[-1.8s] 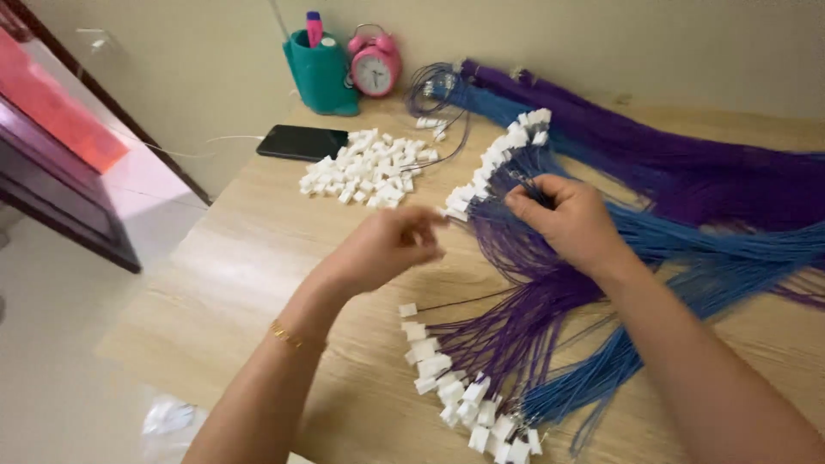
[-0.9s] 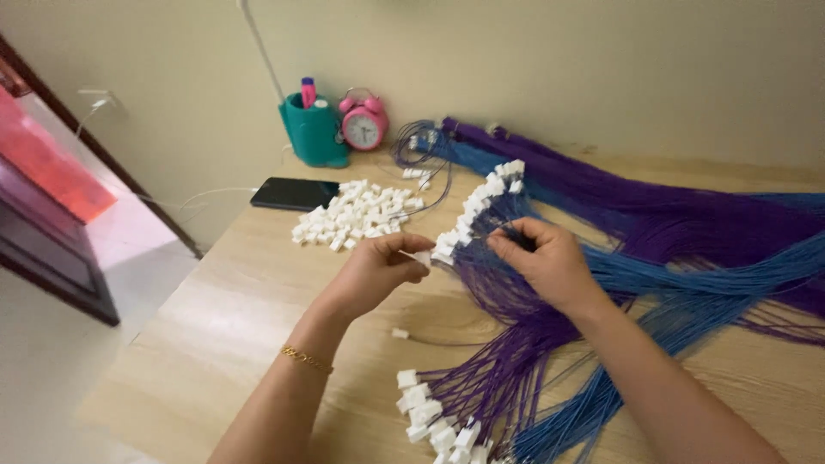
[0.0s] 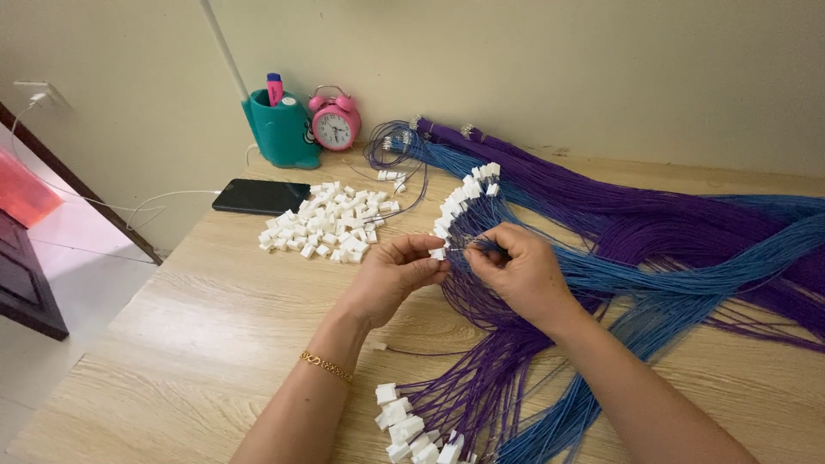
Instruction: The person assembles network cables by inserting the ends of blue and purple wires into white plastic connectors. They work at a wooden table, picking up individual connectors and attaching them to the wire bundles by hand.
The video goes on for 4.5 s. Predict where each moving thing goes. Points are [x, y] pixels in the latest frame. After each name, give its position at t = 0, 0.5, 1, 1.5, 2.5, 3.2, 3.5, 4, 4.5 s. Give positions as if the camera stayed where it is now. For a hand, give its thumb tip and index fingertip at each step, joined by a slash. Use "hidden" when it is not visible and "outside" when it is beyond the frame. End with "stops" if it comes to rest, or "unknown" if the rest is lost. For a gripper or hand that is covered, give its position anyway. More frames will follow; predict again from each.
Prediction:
bunch of blue wires: [596, 272] [593, 272] [594, 273] [594, 272] [601, 276] [599, 280] [606, 282] [592, 285] [577, 273]
white connector on purple wire: [438, 254] [439, 255] [439, 256] [446, 258] [426, 242] [418, 251] [415, 256] [408, 264] [392, 263]
left hand: [438, 265]/[442, 244] [440, 266]/[443, 245] [441, 266]/[444, 246] [447, 268]/[448, 247] [429, 245]/[425, 227] [455, 246]/[456, 247] [452, 250]/[458, 250] [431, 268]/[428, 248] [380, 339]/[383, 328]
right hand: [470, 251]/[472, 250] [470, 255]/[473, 256] [469, 254]/[475, 260] [468, 257]/[476, 262] [479, 234]/[471, 243] [466, 260]/[466, 257] [466, 253]/[468, 260] [474, 259]/[473, 260] [463, 252]/[467, 262]

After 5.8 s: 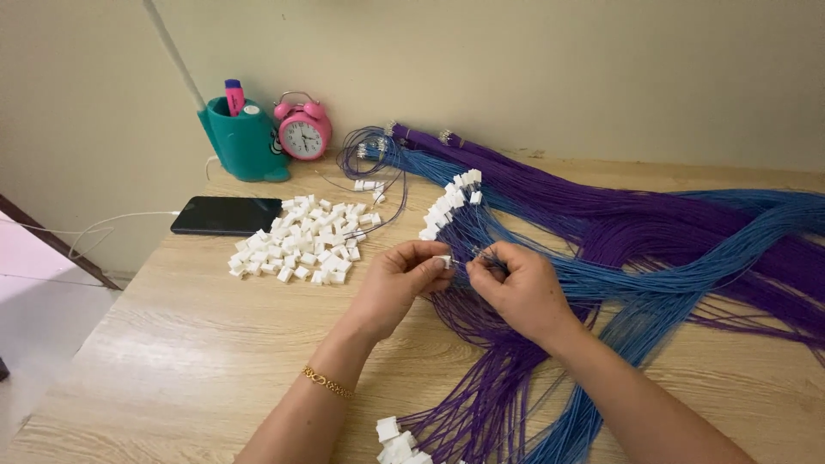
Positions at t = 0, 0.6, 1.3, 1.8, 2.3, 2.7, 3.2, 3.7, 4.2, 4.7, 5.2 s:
white connector on purple wire: [443, 262] [448, 266] [425, 251] [413, 263] [401, 275] [391, 284] [391, 284] [391, 284] hidden hidden hidden
white connector on purple wire: [387, 427] [387, 427] [387, 427] [387, 427] [387, 427] [387, 427] [387, 425] [383, 385] [429, 256] stops
left hand: [441, 262]/[445, 249] [445, 265]/[450, 253] [427, 251]/[431, 238] [443, 245]/[447, 246] [412, 324]/[413, 296] [384, 431]/[400, 391] outside/[417, 424] [400, 412]/[410, 385] [427, 262]/[433, 241] stops
right hand: [475, 268]/[480, 277] [471, 268]/[481, 283] [479, 249]/[475, 266] [469, 262]/[466, 267] [472, 261]/[474, 260] [464, 261]/[462, 269] [460, 272]/[458, 275] [463, 265]/[462, 273] [470, 255]/[470, 254] [466, 259]/[463, 262] [470, 262]/[472, 270]

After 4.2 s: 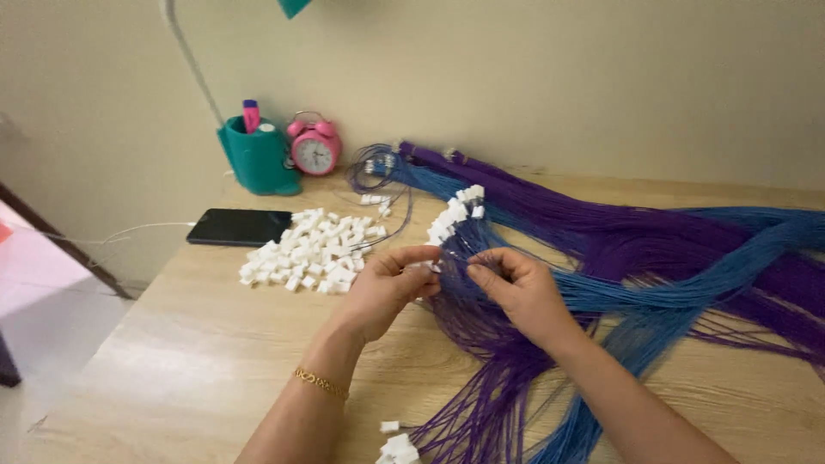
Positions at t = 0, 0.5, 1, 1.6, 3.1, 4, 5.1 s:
white connector on purple wire: [432, 267] [432, 268] [434, 271] [439, 272] [445, 275] [447, 279] [449, 267]
left hand: [430, 272]/[436, 253] [428, 271]/[435, 256] [430, 272]/[431, 253] [437, 273]/[436, 254] [443, 277]/[444, 264] [441, 278]/[444, 269] [442, 262]/[447, 257]
right hand: [470, 266]/[471, 265] [467, 270]/[464, 273] [470, 272]/[472, 281] [471, 272]/[472, 275] [471, 278]/[476, 286] [469, 280]/[474, 284] [475, 270]/[471, 275]

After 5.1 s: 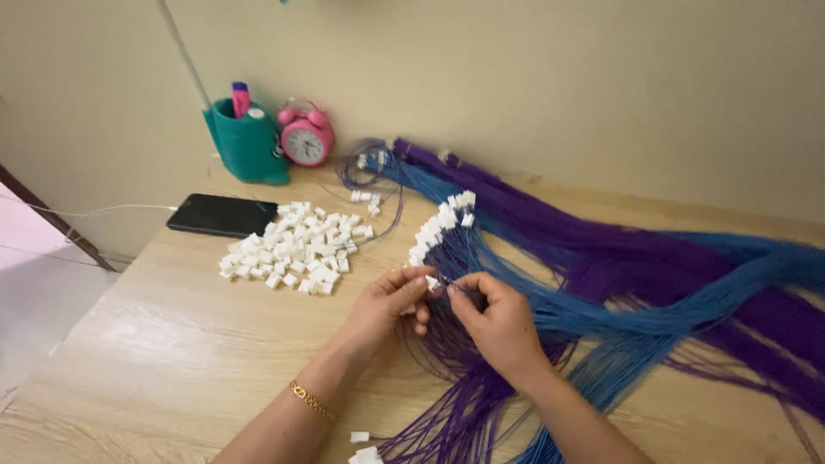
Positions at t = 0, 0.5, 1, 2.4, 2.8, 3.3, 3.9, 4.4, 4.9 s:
right hand: [457, 291]/[452, 295] [443, 303]/[452, 301] [445, 302]/[447, 303] stops

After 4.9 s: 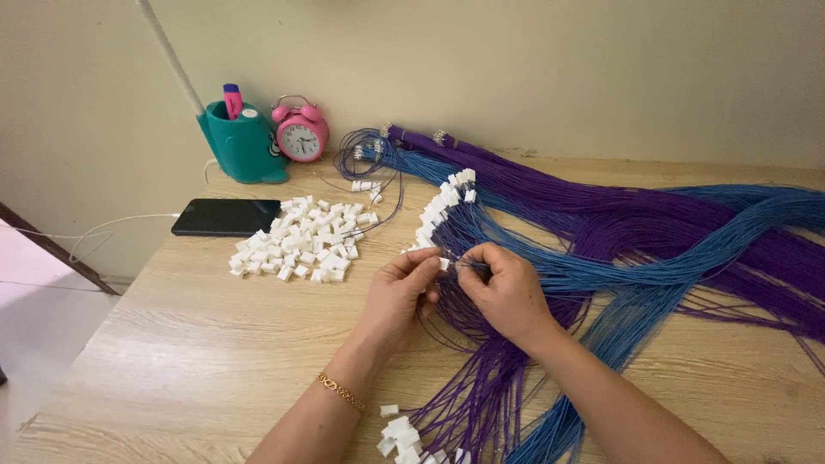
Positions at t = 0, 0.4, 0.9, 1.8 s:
white connector on purple wire: [443, 264] [445, 266] [417, 252] hidden
left hand: [437, 262]/[438, 254] [439, 263]/[442, 257] [427, 256]/[423, 244] [433, 251]/[441, 248]
right hand: [463, 269]/[463, 269] [461, 273]/[459, 269] [470, 242]/[462, 247] [463, 256]/[458, 259]

